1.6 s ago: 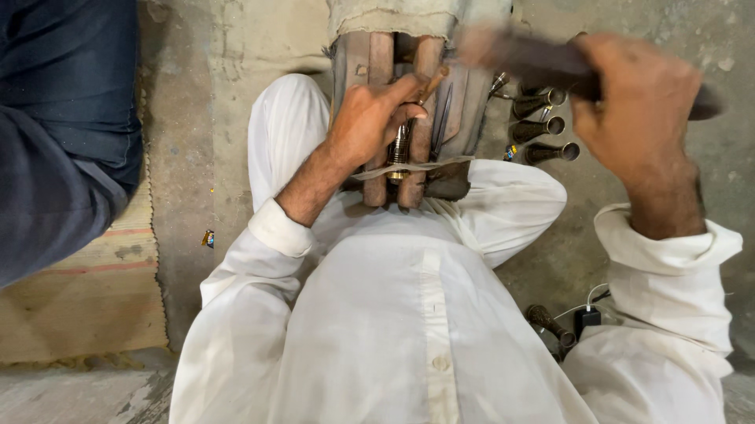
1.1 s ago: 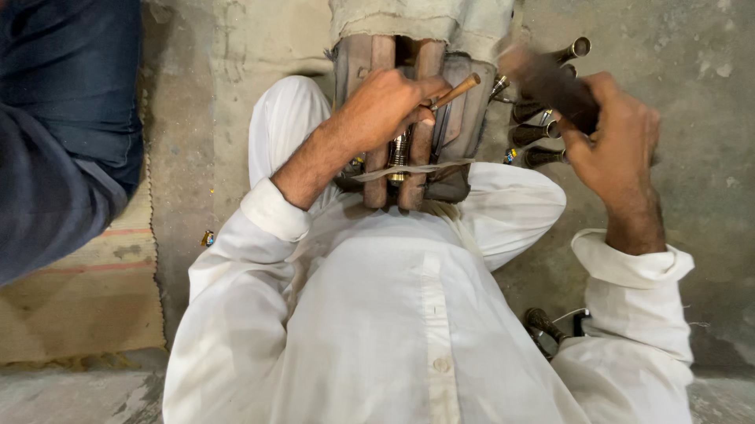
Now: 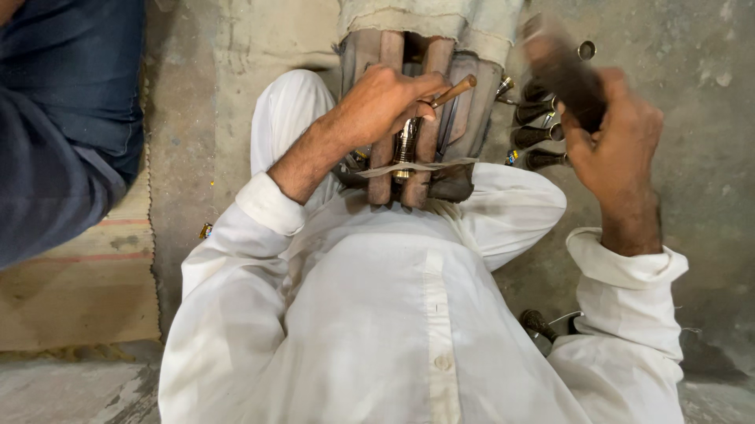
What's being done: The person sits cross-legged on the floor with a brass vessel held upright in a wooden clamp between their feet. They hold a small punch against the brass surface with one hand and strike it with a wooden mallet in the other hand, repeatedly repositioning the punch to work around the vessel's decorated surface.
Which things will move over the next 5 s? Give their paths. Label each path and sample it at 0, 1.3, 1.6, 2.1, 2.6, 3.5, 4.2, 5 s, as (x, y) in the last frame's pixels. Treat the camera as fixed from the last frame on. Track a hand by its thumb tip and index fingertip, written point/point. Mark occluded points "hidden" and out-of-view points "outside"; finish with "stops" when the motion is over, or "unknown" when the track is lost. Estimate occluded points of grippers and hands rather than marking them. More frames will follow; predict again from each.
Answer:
dark wooden mallet bar: (578, 90) (574, 104) (589, 81) (570, 84) (584, 50) (570, 37) (523, 96) (548, 90)
small wooden-handled punch: (449, 94) (449, 86) (445, 88) (435, 80) (410, 74) (415, 76) (388, 80) (409, 106)
left hand: (439, 114)/(439, 91) (437, 111)/(437, 82) (431, 108)/(436, 83) (430, 104)/(430, 80) (415, 98)/(409, 64) (416, 99)/(417, 70) (412, 101)/(401, 77) (415, 115)/(406, 100)
right hand: (564, 110)/(585, 85) (572, 126)/(578, 88) (585, 107)/(595, 75) (567, 108)/(568, 64) (561, 63)/(552, 24) (572, 68)/(558, 24) (504, 124)/(520, 100) (531, 90)/(531, 69)

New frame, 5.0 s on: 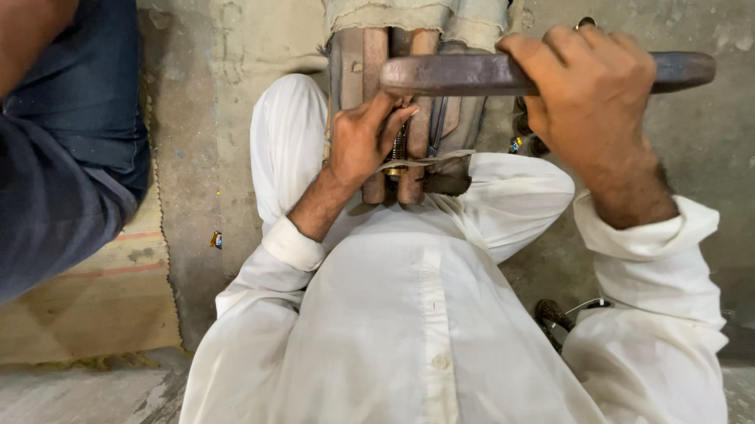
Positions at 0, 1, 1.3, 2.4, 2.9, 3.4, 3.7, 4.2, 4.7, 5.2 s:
dark wooden mallet bar: (545, 73) (560, 71) (562, 87) (555, 90) (537, 92) (552, 103) (537, 119) (481, 206) stops
small wooden-handled punch: (405, 101) (425, 88) (438, 85) (435, 80) (439, 82) (447, 83) (366, 55) (395, 77) (398, 76) (374, 81)
left hand: (412, 110)/(402, 95) (424, 107)/(416, 81) (430, 110)/(430, 82) (427, 106)/(422, 79) (431, 109)/(440, 71) (429, 108)/(442, 72) (373, 81)/(373, 66) (414, 105)/(398, 67) (420, 106)/(400, 70) (399, 101)/(385, 73)
right hand: (527, 74)/(524, 53) (553, 87)/(555, 54) (557, 105)/(562, 71) (536, 101)/(564, 80) (524, 112)/(539, 80) (552, 119)/(556, 85) (507, 139)/(519, 117) (459, 181)/(464, 167) (451, 177)/(463, 164) (452, 177)/(462, 164)

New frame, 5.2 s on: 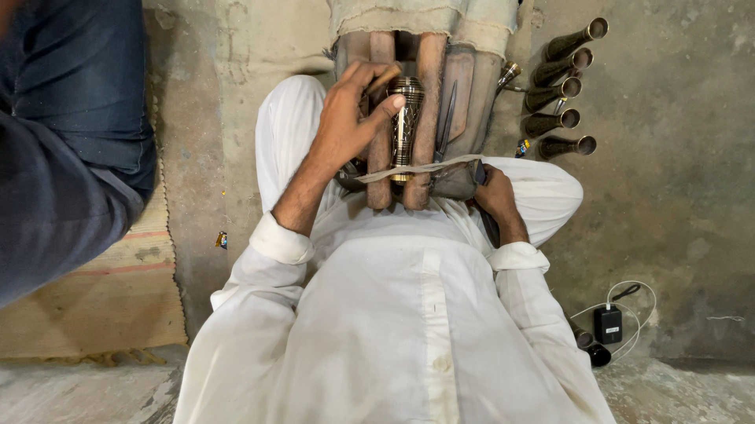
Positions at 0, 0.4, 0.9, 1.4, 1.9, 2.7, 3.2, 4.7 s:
dark wooden mallet bar: (486, 203) (487, 202) (506, 172) (527, 153) (505, 176) (484, 200) (484, 198) (477, 197)
small wooden-handled punch: (380, 81) (374, 73) (453, 102) (462, 112) (404, 72) (421, 79) (421, 77) (350, 65)
left hand: (405, 102)/(392, 73) (381, 80)/(376, 78) (433, 127)/(440, 97) (441, 129)/(453, 103) (412, 99)/(401, 60) (429, 110)/(407, 71) (434, 104)/(416, 70) (362, 79)/(373, 56)
right hand: (458, 178)/(468, 164) (463, 172)/(461, 160) (487, 184)/(490, 162) (522, 174)/(545, 150) (482, 178)/(491, 162) (466, 164)/(462, 158) (466, 159)/(461, 156) (453, 163)/(454, 154)

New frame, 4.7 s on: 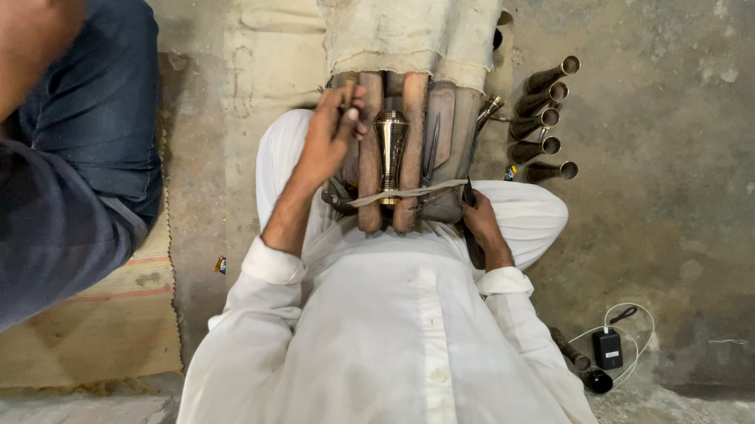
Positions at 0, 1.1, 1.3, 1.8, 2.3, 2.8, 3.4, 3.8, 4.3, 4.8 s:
dark wooden mallet bar: (472, 221) (503, 132) (517, 83) (552, 97) (569, 78) (584, 73) (551, 37) (530, 34) (506, 30) (566, 60)
small wooden-handled punch: (347, 99) (381, 92) (388, 94) (422, 101) (439, 97) (423, 97) (402, 85) (386, 87) (380, 87) (404, 102)
left hand: (358, 112)/(368, 91) (402, 117)/(385, 106) (405, 116)/(386, 103) (426, 115)/(418, 93) (432, 121)/(429, 94) (424, 120)/(417, 100) (412, 111)/(400, 87) (408, 113)/(392, 100) (407, 112)/(392, 103) (412, 117)/(398, 104)
right hand: (448, 189)/(448, 180) (491, 153)/(505, 121) (502, 105)/(516, 69) (552, 109)/(554, 77) (551, 114)/(568, 92) (551, 108)/(579, 84) (544, 62)/(529, 20) unknown

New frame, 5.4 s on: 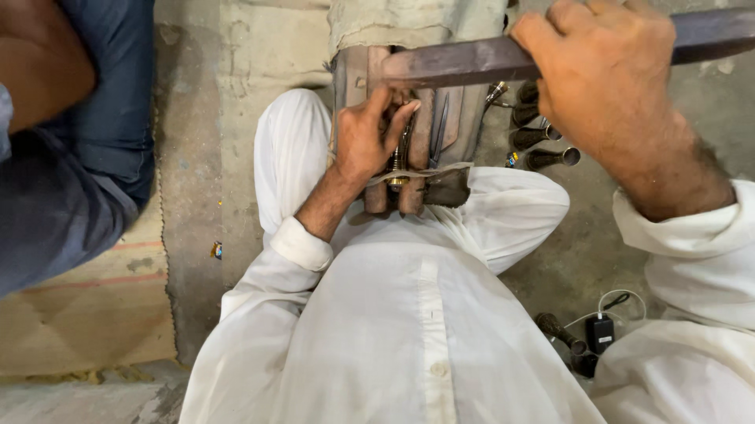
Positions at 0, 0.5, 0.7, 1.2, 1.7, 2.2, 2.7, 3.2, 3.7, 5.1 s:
dark wooden mallet bar: (566, 51) (552, 75) (547, 75) (562, 83) (542, 104) (532, 114) (563, 113) (532, 123) (530, 105) (553, 70)
small wooden-handled punch: (401, 95) (399, 78) (409, 85) (438, 85) (455, 80) (462, 84) (460, 92) (457, 95) (417, 76) (430, 86)
left hand: (415, 104)/(396, 100) (413, 98)/(398, 83) (418, 100)/(404, 82) (430, 103)/(424, 80) (436, 101)/(442, 76) (433, 111)/(437, 83) (435, 115)/(434, 91) (437, 118)/(443, 87) (419, 104)/(408, 76) (428, 108)/(417, 87)
right hand: (547, 70)/(534, 39) (542, 96)/(540, 58) (545, 84)/(545, 57) (558, 104)/(561, 74) (539, 122)/(556, 99) (524, 138)/(540, 117) (527, 136)/(544, 115) (523, 139)/(544, 114) (522, 126)/(542, 104) (552, 96)/(560, 71)

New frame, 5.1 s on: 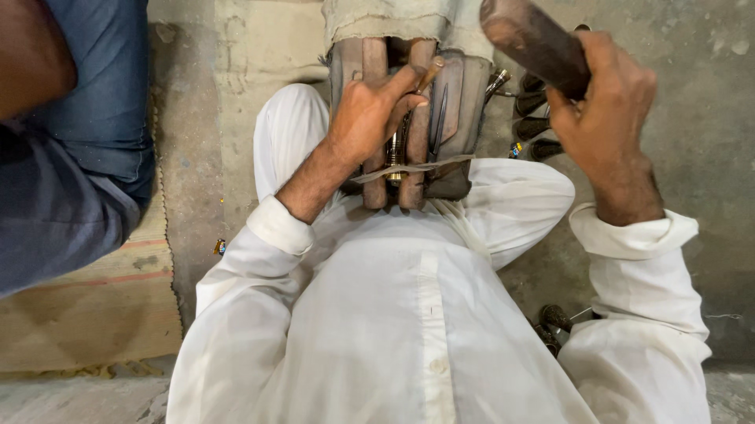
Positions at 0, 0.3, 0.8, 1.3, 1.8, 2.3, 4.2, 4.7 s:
dark wooden mallet bar: (554, 57) (578, 79) (561, 98) (534, 107) (554, 78) (568, 71) outside (585, 35)
small wooden-handled punch: (428, 77) (450, 73) (455, 78) (399, 43) (428, 79) (436, 82) (380, 70) (420, 73)
left hand: (427, 100)/(416, 78) (433, 97)/(434, 73) (436, 104)/(440, 74) (409, 83)/(400, 54) (426, 101)/(417, 77) (427, 103)/(424, 79) (404, 89)/(389, 77) (424, 101)/(409, 82)
right hand: (555, 84)/(562, 58) (569, 96)/(582, 63) (558, 108)/(573, 83) (520, 136)/(534, 104) (557, 91)/(564, 55) (570, 97)/(576, 71) (532, 18)/outside (577, 53)/(568, 16)

